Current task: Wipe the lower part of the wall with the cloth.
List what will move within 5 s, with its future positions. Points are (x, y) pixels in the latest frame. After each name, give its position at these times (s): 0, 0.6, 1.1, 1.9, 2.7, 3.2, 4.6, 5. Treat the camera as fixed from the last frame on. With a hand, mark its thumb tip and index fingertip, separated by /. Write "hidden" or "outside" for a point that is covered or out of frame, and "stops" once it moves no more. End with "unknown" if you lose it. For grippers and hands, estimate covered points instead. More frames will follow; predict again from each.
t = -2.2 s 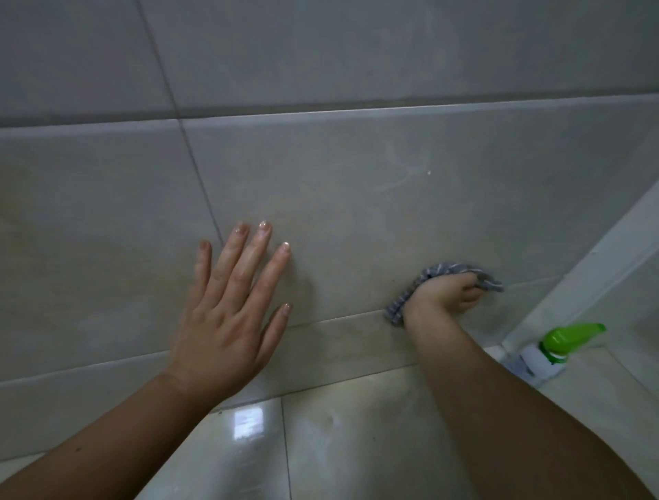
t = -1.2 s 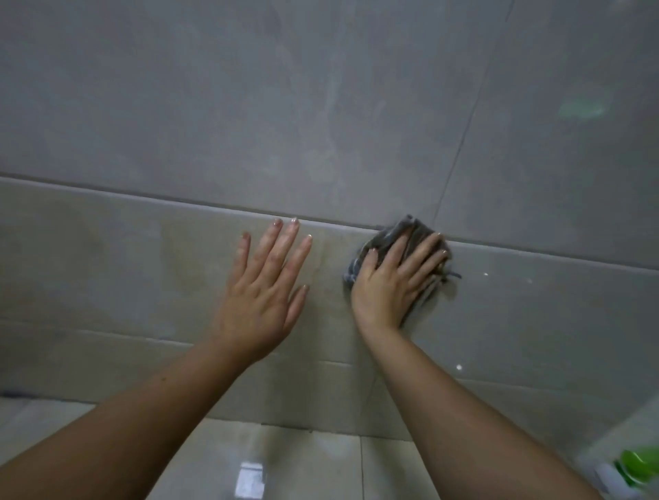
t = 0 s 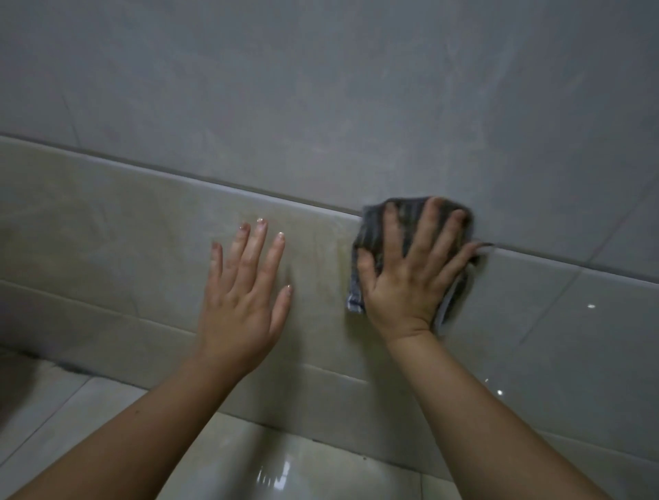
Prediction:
gray striped cloth: (409, 242) (342, 269) (300, 262) (215, 190) (192, 253) (171, 278) (281, 337) (286, 282)
left hand: (282, 281)/(270, 231) (224, 265)/(203, 217) (186, 260)/(160, 214) (104, 259)/(72, 217) (65, 269)/(28, 231) (35, 299)/(1, 260) (143, 314)/(128, 277) (179, 314)/(168, 271)
right hand: (359, 257)/(383, 217) (315, 287)/(304, 249) (268, 277)/(252, 243) (188, 207)/(174, 163) (172, 271)/(140, 241) (154, 303)/(131, 280) (275, 348)/(250, 330) (264, 300)/(245, 273)

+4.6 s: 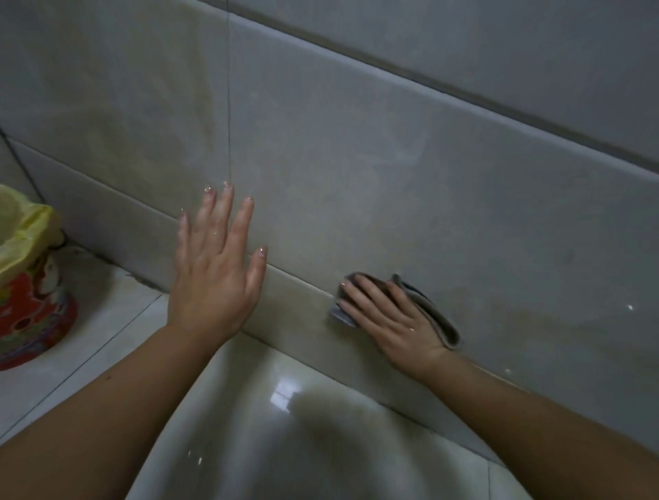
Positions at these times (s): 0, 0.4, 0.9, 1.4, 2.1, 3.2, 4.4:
gray striped cloth: (396, 301) (432, 241) (569, 291) (639, 363) outside (607, 176) (176, 91)
left hand: (260, 248)/(245, 199) (305, 256)/(298, 201) (372, 275)/(378, 221) (441, 307)/(454, 255) (493, 313)/(509, 258) (323, 206)/(313, 137) (57, 129)/(19, 81)
right hand: (387, 312)/(359, 286) (394, 256)/(384, 219) (508, 288)/(523, 250) (577, 346)/(587, 311) outside (505, 187)/(531, 117) (150, 123)/(115, 72)

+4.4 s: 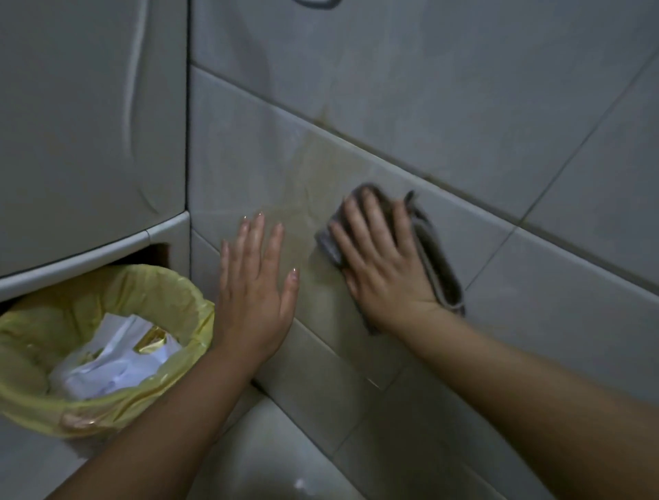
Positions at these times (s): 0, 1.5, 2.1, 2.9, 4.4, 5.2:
gray striped cloth: (393, 247) (297, 229) (294, 258) (268, 273) (369, 304) (327, 297)
left hand: (286, 268)/(270, 224) (225, 266)/(211, 228) (202, 271)/(189, 236) (203, 276)/(192, 238) (403, 317)/(366, 281) (353, 301)/(342, 267)
right hand: (356, 268)/(346, 225) (265, 241)/(252, 212) (263, 273)/(256, 248) (232, 287)/(217, 259) (389, 287)/(369, 268) (426, 259)/(409, 216)

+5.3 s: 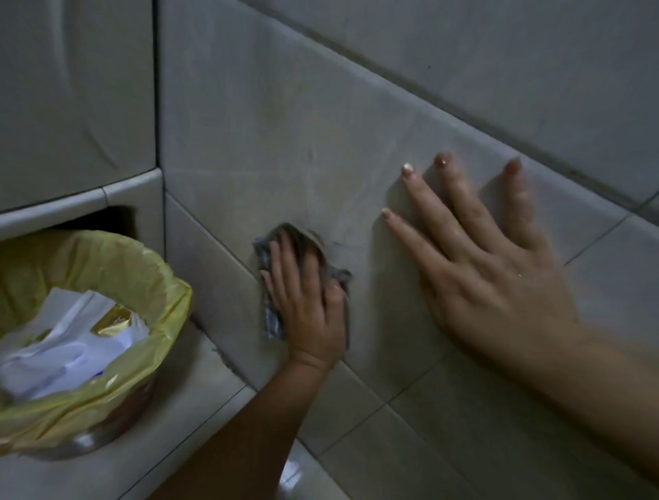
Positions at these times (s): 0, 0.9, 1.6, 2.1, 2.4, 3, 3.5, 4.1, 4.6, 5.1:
gray striped cloth: (302, 276) (256, 310) (253, 317) (240, 323) (300, 371) (373, 418) (325, 415) (335, 318) (374, 292) (418, 377)
left hand: (323, 272)/(305, 234) (257, 288)/(236, 276) (249, 289)/(228, 282) (233, 298)/(223, 297) (256, 315)/(250, 322) (341, 372)/(315, 374) (327, 384)/(301, 375) (364, 283)/(323, 253) (427, 282)/(376, 239) (467, 384)/(426, 322)
right hand: (434, 251)/(412, 196) (415, 249)/(388, 203) (396, 245)/(382, 208) (393, 243)/(375, 211) (395, 245)/(373, 214) (410, 295)/(376, 278) (448, 350)/(407, 327) (513, 462)/(461, 412) outside/(635, 499) outside

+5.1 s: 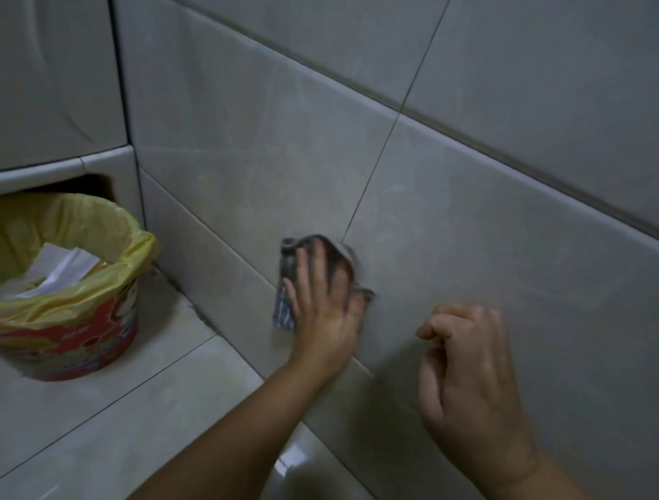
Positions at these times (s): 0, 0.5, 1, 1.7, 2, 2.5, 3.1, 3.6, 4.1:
gray striped cloth: (317, 280) (322, 363) (337, 399) (309, 362) (334, 378) (345, 377) (388, 345) outside outside
left hand: (347, 278)/(330, 243) (325, 346)/(298, 332) (340, 373)/(316, 365) (303, 329)/(282, 323) (337, 348)/(307, 337) (352, 353)/(321, 338) (402, 365)/(419, 332) (455, 436)/(477, 387) outside
right hand: (443, 347)/(430, 331) (426, 394)/(410, 368) (380, 438)/(364, 416) (423, 444)/(392, 412) (421, 441)/(388, 388) (432, 452)/(399, 393) (509, 485)/(484, 412) outside outside

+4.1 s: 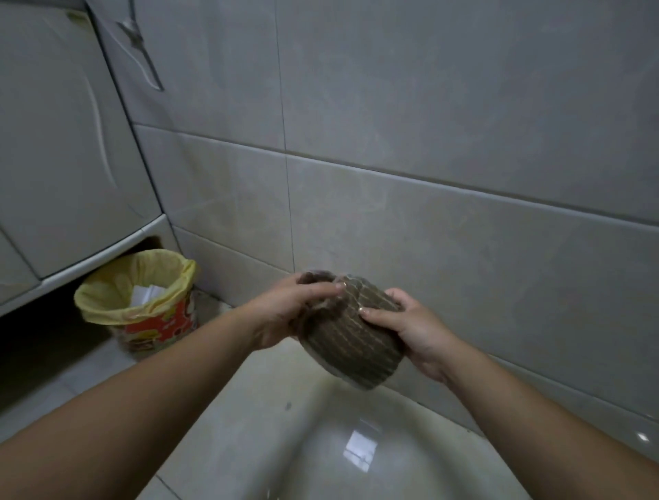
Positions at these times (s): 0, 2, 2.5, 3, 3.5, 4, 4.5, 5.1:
gray striped cloth: (350, 332) (331, 246) (340, 331) (294, 300) (285, 299) (364, 334) (361, 334) (368, 329)
left hand: (348, 291)/(343, 291) (275, 292)/(269, 269) (255, 309)/(251, 285) (236, 308)/(229, 287) (241, 318)/(237, 297) (264, 326)/(259, 303) (292, 329)/(287, 302) (290, 332)/(287, 306)
right hand: (358, 315)/(367, 304) (323, 270)/(304, 256) (325, 338)/(312, 328) (293, 310)/(277, 298) (283, 314)/(264, 297) (359, 343)/(340, 329) (355, 339)/(345, 331) (363, 330)/(348, 322)

